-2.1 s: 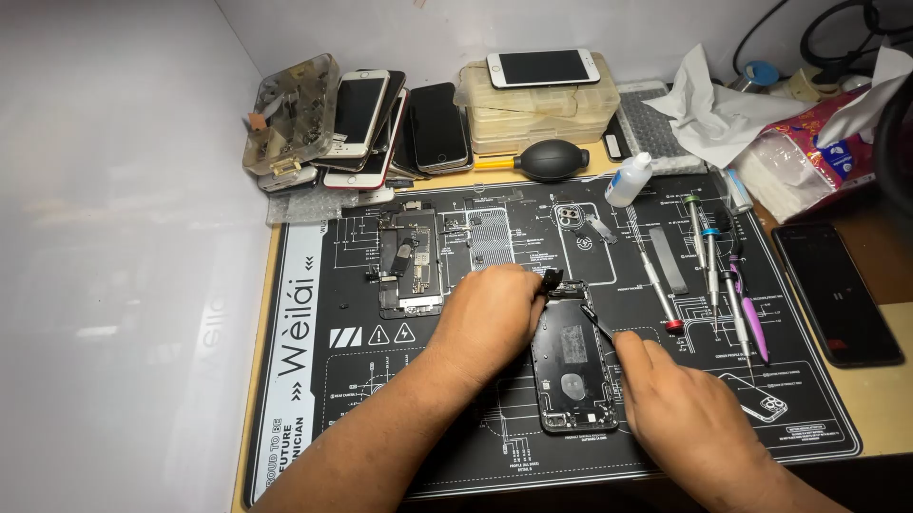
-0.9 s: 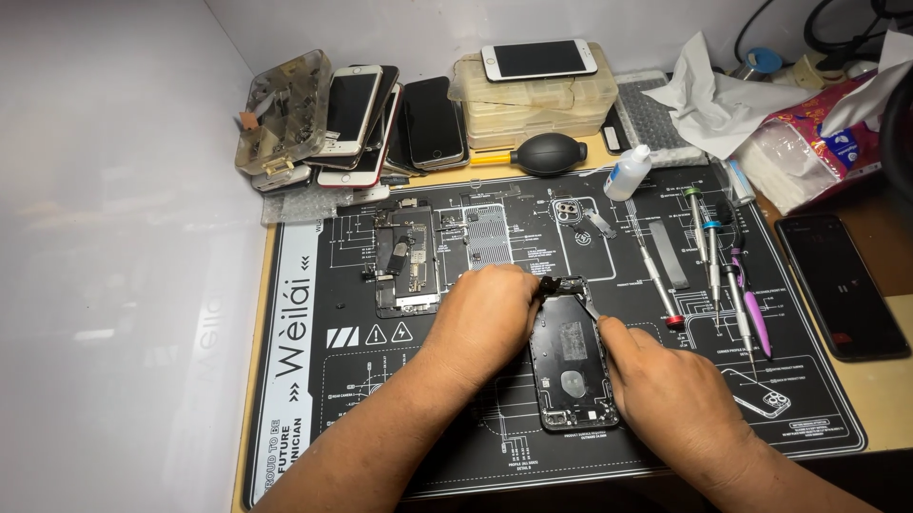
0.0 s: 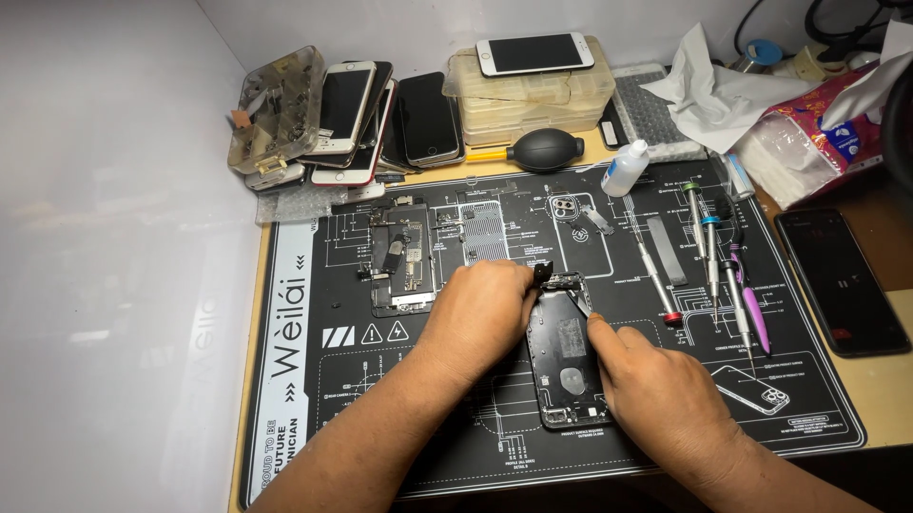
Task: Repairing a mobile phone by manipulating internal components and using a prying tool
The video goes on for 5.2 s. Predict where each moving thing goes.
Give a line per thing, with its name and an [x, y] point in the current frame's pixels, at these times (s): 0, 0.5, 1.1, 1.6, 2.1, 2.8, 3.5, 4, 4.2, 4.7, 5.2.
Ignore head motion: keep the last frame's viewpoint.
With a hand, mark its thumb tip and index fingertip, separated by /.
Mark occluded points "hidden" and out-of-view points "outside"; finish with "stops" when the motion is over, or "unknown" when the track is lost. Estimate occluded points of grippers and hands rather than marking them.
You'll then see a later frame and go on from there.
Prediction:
black tweezers: [585, 309] [580, 308] [581, 308] [582, 306] [583, 304] [582, 306] [606, 324] [635, 317] [675, 303] [615, 319] [601, 319]
right hand: [603, 362]/[595, 321] [595, 355]/[596, 321] [597, 354]/[596, 318] [603, 360]/[595, 318] [593, 354]/[597, 319] [603, 354]/[599, 319] [623, 358]/[617, 319] [670, 340]/[644, 319] [673, 324]/[670, 302] [626, 364]/[615, 331] [617, 363]/[603, 330]

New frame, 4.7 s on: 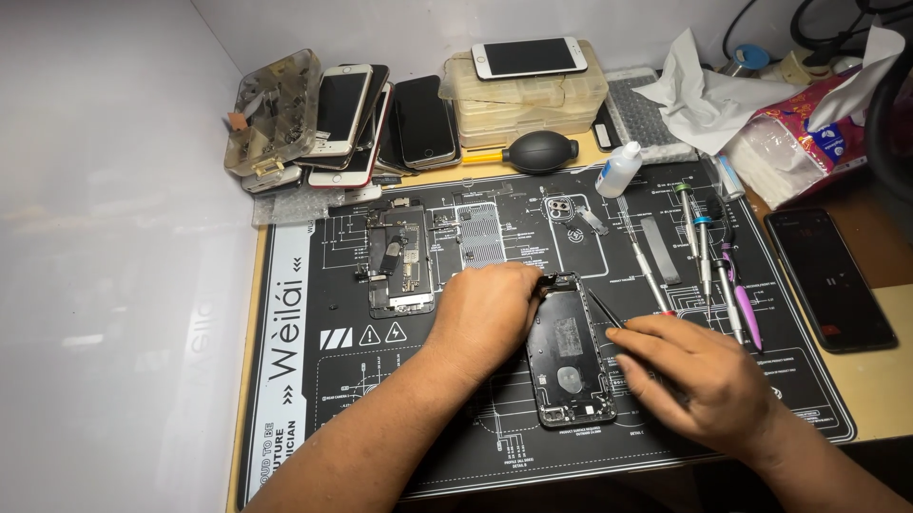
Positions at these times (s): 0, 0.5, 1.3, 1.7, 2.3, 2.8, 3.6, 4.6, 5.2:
black tweezers: [611, 319] [597, 320] [600, 324] [603, 323] [596, 314] stops
right hand: [622, 363]/[610, 331] [613, 363]/[599, 331] [614, 369]/[598, 341] [618, 370]/[605, 338] [612, 352]/[595, 328] stops

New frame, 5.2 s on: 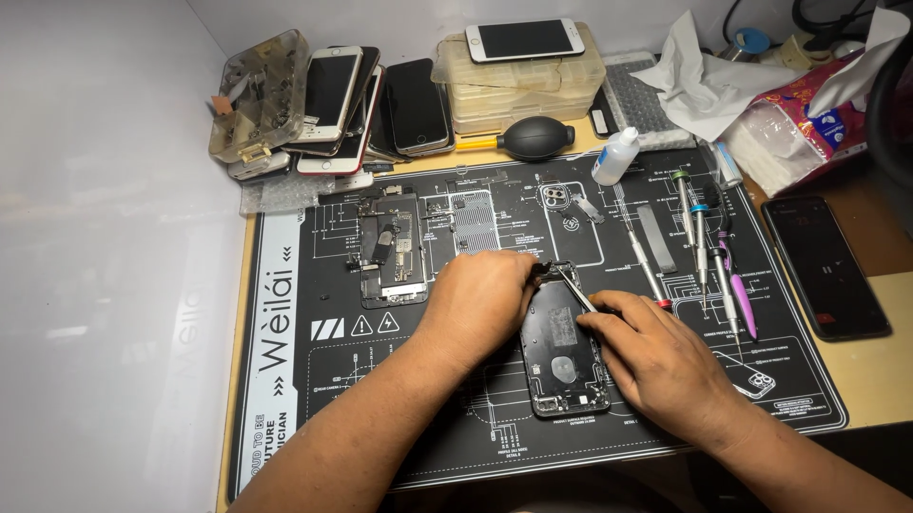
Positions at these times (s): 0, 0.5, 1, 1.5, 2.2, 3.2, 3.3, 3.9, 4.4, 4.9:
black flex cable assembly: [541, 268] [543, 268] [541, 267] [541, 266] [537, 262] [536, 263] [536, 264] [534, 263] [528, 256] [508, 240]
black tweezers: [585, 301] [576, 294] [577, 288] [577, 291] [580, 292] [589, 305] [589, 307] [623, 311] [613, 319] [608, 319]
left hand: [530, 278]/[516, 289] [518, 285]/[517, 290] [521, 279]/[520, 286] [524, 276]/[515, 286] [528, 277]/[513, 281] [530, 277]/[516, 277] [531, 279]/[517, 280] [528, 279]/[513, 279] [529, 271]/[514, 271] [526, 259]/[516, 257]
right hand: [603, 345]/[583, 316] [591, 338]/[572, 308] [598, 329]/[579, 304] [592, 337]/[574, 308] [601, 334]/[582, 311] [620, 351]/[593, 324] [622, 355]/[593, 329] [659, 354]/[631, 339] [639, 356]/[614, 343] [634, 360]/[608, 342]

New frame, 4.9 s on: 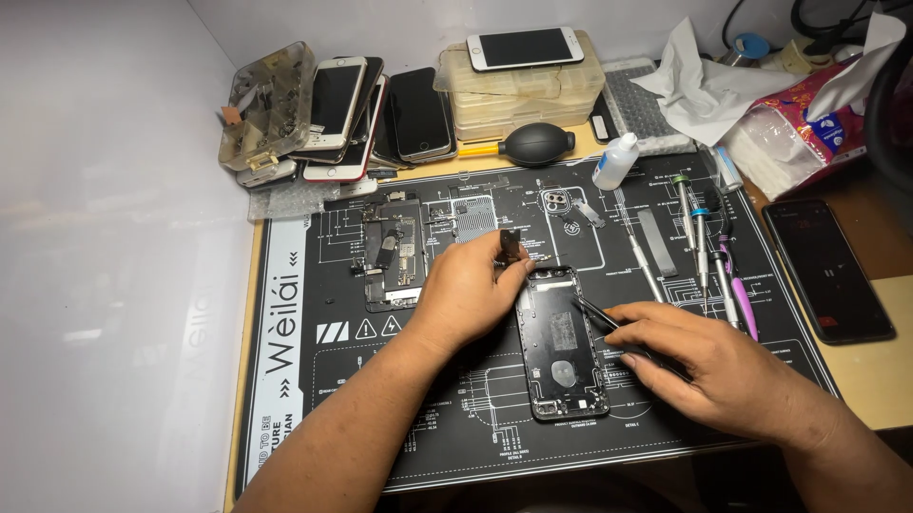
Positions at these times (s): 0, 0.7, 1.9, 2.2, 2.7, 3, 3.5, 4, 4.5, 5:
black flex cable assembly: [509, 245] [405, 194] [532, 241] [543, 241] [550, 237] [554, 227] [559, 223] [562, 215] [599, 209] [611, 205]
black tweezers: [608, 322] [657, 200] [578, 230] [587, 229] [594, 219] [601, 208] [607, 202] [612, 198] [632, 188] [673, 186]
left hand: [526, 264]/[518, 261] [433, 213]/[433, 205] [523, 259]/[516, 227] [528, 254]/[535, 234] [516, 247]/[531, 232] [513, 242]/[525, 224] [512, 251]/[513, 218] [502, 241]/[502, 207] [496, 225]/[495, 199] [491, 225]/[494, 211]
right hand: [634, 363]/[608, 345] [637, 210]/[623, 195] [547, 275]/[547, 243] [557, 247]/[548, 245] [565, 236]/[555, 238] [571, 224]/[566, 228] [581, 220]/[571, 223] [583, 217]/[573, 218] [599, 206]/[591, 201] [650, 199]/[652, 201]

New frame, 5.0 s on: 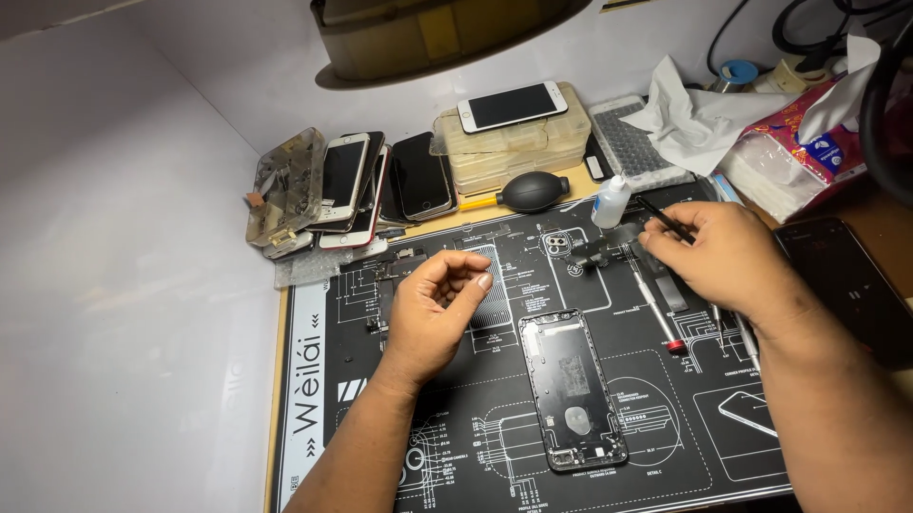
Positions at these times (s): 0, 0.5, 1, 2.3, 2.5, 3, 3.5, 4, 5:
black tweezers: [668, 222] [644, 236] [635, 237] [662, 241] [651, 237] [580, 304] [576, 307] [571, 306] [562, 319]
red-capped silver screwdriver: [653, 304] [653, 304] [653, 304] [667, 291] [661, 277] stops
left hand: [487, 280]/[489, 266] [496, 288]/[501, 276] [498, 287]/[502, 271] [509, 324]/[505, 320] [512, 333]/[507, 324] [515, 340]/[514, 315] [523, 352]/[523, 307] [522, 346]/[522, 312] [520, 346]/[520, 314]
right hand: [646, 238]/[649, 238] [631, 255]/[629, 241] [629, 260]/[643, 250] [655, 263]/[675, 245] [630, 245]/[641, 236] [581, 314]/[572, 304] [585, 313]/[578, 308] [584, 311]/[578, 306] [577, 316]/[580, 310]

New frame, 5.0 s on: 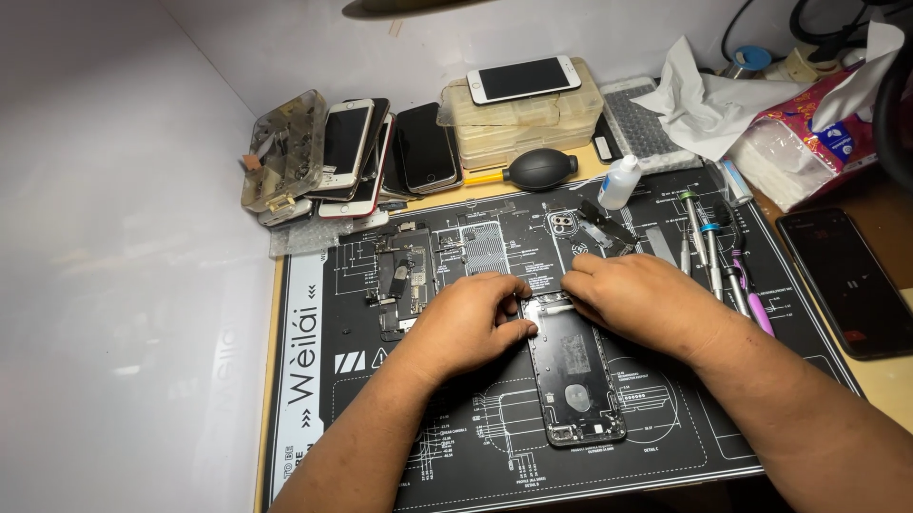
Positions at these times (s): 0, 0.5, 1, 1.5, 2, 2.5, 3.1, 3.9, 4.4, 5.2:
black tweezers: [566, 301] [554, 321] [571, 313] [602, 291] [577, 309] [576, 314] [552, 364] [552, 364] [549, 364] [568, 339]
left hand: [525, 326]/[525, 294] [524, 329]/[524, 295] [525, 328]/[523, 295] [534, 344]/[530, 287] [524, 350]/[530, 285] [526, 338]/[530, 288] [527, 343]/[532, 291] [527, 345]/[533, 294] [528, 341]/[529, 289] [513, 317]/[530, 288]
right hand: [582, 298]/[585, 293] [584, 288]/[577, 295] [600, 302]/[585, 292] [618, 290]/[594, 267] [604, 310]/[580, 288] [596, 316]/[584, 298] [586, 373]/[566, 357] [586, 372]/[554, 355] [581, 369]/[569, 365] [587, 349]/[566, 330]

